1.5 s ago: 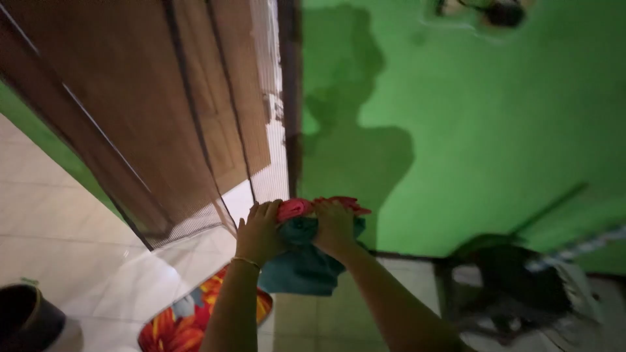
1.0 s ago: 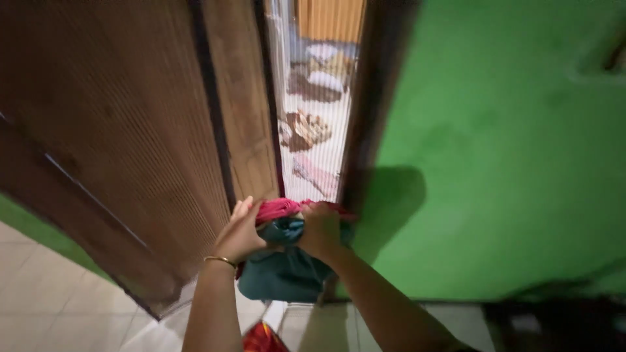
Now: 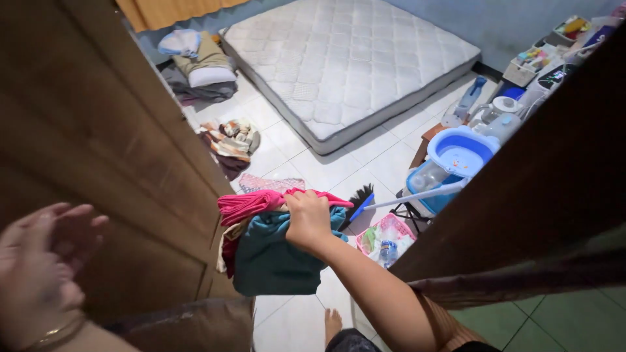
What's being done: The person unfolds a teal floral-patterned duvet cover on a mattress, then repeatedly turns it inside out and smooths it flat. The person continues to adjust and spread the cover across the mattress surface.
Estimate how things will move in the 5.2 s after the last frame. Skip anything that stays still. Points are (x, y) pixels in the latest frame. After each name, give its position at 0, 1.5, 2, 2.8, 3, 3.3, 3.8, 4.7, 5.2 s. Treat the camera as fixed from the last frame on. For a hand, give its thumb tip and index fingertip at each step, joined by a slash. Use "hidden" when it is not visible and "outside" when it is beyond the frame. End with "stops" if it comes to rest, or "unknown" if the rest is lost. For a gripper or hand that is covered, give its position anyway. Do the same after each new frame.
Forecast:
teal floral duvet cover: (278, 256) (313, 99) (313, 65) (272, 59) (268, 52) (264, 37) (258, 16) (210, 18) (203, 26)
folded pink cloth: (266, 203) (333, 110) (323, 85) (289, 81) (283, 75) (276, 59) (264, 43) (216, 47) (205, 59)
left hand: (49, 213)/(59, 210) (308, 92)/(313, 71) (309, 64)/(304, 40) (268, 55)/(262, 31) (261, 46)/(252, 30) (257, 32)/(249, 17) (249, 15)/(243, 2) (202, 14)/(195, 6) (193, 23)/(190, 20)
right hand: (291, 221)/(285, 204) (328, 80)/(329, 73) (320, 49)/(320, 43) (279, 45)/(277, 38) (273, 41)/(272, 33) (268, 25)/(267, 17) (255, 2)/(258, 1) (204, 13)/(206, 6) (195, 25)/(195, 19)

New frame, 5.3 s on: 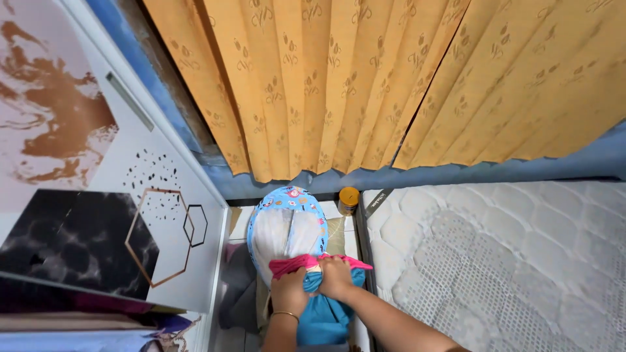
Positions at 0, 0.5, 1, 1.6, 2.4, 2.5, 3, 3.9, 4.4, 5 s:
teal floral duvet cover: (324, 315) (294, 285) (296, 305) (307, 287) (402, 302) (416, 310) outside outside (538, 349) outside
folded pink cloth: (307, 263) (292, 241) (292, 241) (292, 241) (292, 241) (292, 241) hidden hidden hidden hidden
left hand: (311, 291)/(305, 277) (291, 275)/(287, 268) (295, 289)/(294, 274) (310, 268)/(306, 255) (397, 275)/(394, 264) (411, 282)/(407, 271) (511, 349)/(502, 329) outside/(587, 341) outside/(611, 323) outside
right hand: (310, 298)/(316, 271) (296, 281)/(296, 253) (309, 295)/(303, 268) (329, 278)/(342, 243) (447, 291)/(448, 304) (467, 301)/(467, 314) outside outside outside outside

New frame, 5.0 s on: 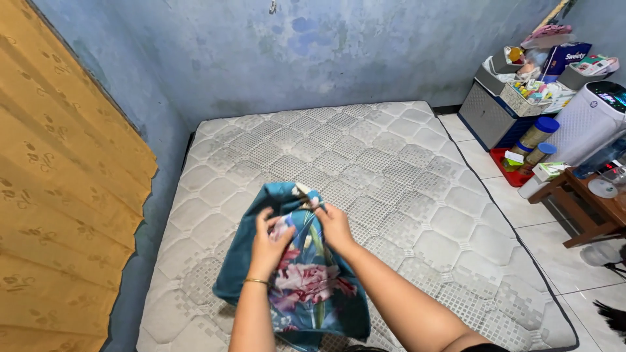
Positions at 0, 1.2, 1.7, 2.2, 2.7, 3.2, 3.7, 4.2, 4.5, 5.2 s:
teal floral duvet cover: (298, 269) (303, 288) (310, 297) (315, 300) (302, 276) (308, 288) (311, 294) (295, 290) (314, 291) (318, 303)
left hand: (293, 227)/(271, 210) (272, 233)/(278, 229) (289, 237)/(294, 244) (302, 244)/(297, 244) (237, 248)/(238, 247) (263, 245)/(266, 240) (277, 290)/(261, 285) (272, 295)/(239, 272) (264, 273)/(269, 261) (283, 280)/(282, 275)
right hand: (317, 208)/(315, 215) (303, 236)/(302, 226) (298, 232)/(299, 226) (297, 240)/(297, 240) (334, 201)/(336, 202) (310, 256)/(309, 214) (328, 227)/(323, 224) (325, 208)/(322, 209) (324, 214)/(318, 214) (324, 253)/(320, 216)

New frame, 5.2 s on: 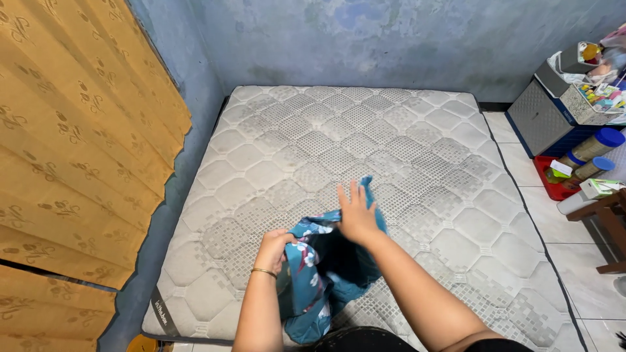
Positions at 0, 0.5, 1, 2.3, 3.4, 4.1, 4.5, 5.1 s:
teal floral duvet cover: (325, 269) (319, 285) (324, 288) (229, 271) (229, 281) (170, 269) (154, 268) (173, 265)
left hand: (294, 243)/(294, 237) (300, 233)/(300, 234) (306, 245)/(304, 247) (118, 274)/(125, 275) (193, 244)/(194, 243) (117, 231)/(128, 232) (107, 226)/(114, 226) (124, 228)/(132, 228)
right hand: (337, 224)/(340, 188) (305, 234)/(306, 229) (312, 247)/(319, 243) (251, 224)/(253, 227) (228, 217)/(228, 216) (160, 199)/(162, 199) (158, 228)/(169, 227) (202, 216)/(211, 216)

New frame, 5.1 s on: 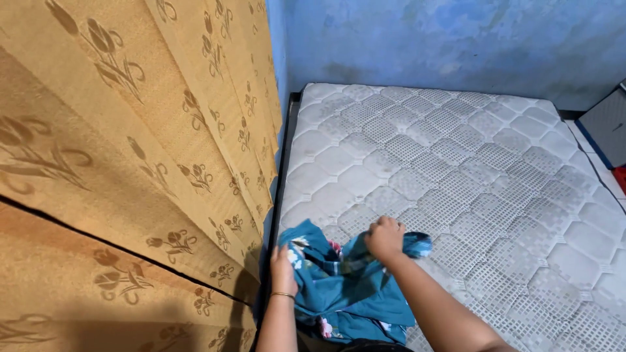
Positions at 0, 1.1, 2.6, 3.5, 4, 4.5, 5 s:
teal floral duvet cover: (342, 286) (321, 301) (333, 306) (332, 306) (332, 301) (336, 298) (368, 278)
left hand: (284, 245)/(279, 242) (298, 276)/(298, 263) (301, 282)/(294, 283) (328, 296)/(300, 260) (322, 277)/(319, 283) (316, 267)/(325, 263) (359, 289)/(350, 269)
right hand: (367, 234)/(371, 233) (305, 272)/(294, 266) (355, 273)/(348, 264) (337, 272)/(324, 257) (335, 249)/(328, 251) (335, 239)/(336, 229) (392, 205)/(398, 202)

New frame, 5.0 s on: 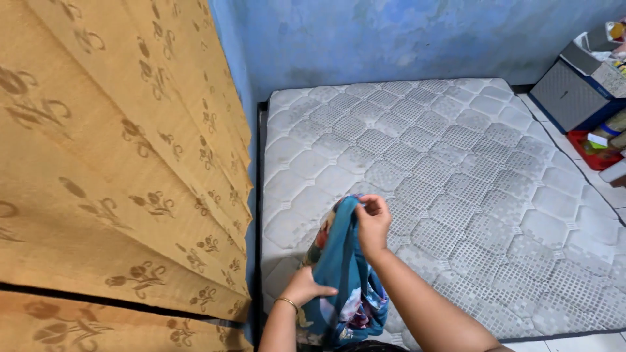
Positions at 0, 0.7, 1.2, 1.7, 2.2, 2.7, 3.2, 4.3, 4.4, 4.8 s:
teal floral duvet cover: (344, 279) (360, 287) (370, 277) (368, 273) (370, 272) (372, 282) (372, 286) (366, 277) (355, 278) (366, 266)
left hand: (338, 291)/(329, 273) (342, 258)/(335, 244) (349, 235)/(349, 245) (346, 247)/(338, 247) (329, 227)/(335, 230) (322, 226)/(324, 228) (336, 233)/(338, 229) (309, 230)/(311, 226) (293, 227)/(299, 216) (323, 243)/(318, 223)
right hand: (357, 203)/(362, 199) (372, 230)/(359, 220) (387, 226)/(376, 200) (399, 203)/(390, 196) (389, 215)/(392, 197) (359, 249)/(357, 245) (358, 226)/(356, 233) (387, 226)/(377, 210) (386, 251)/(379, 223) (426, 189)/(421, 187)

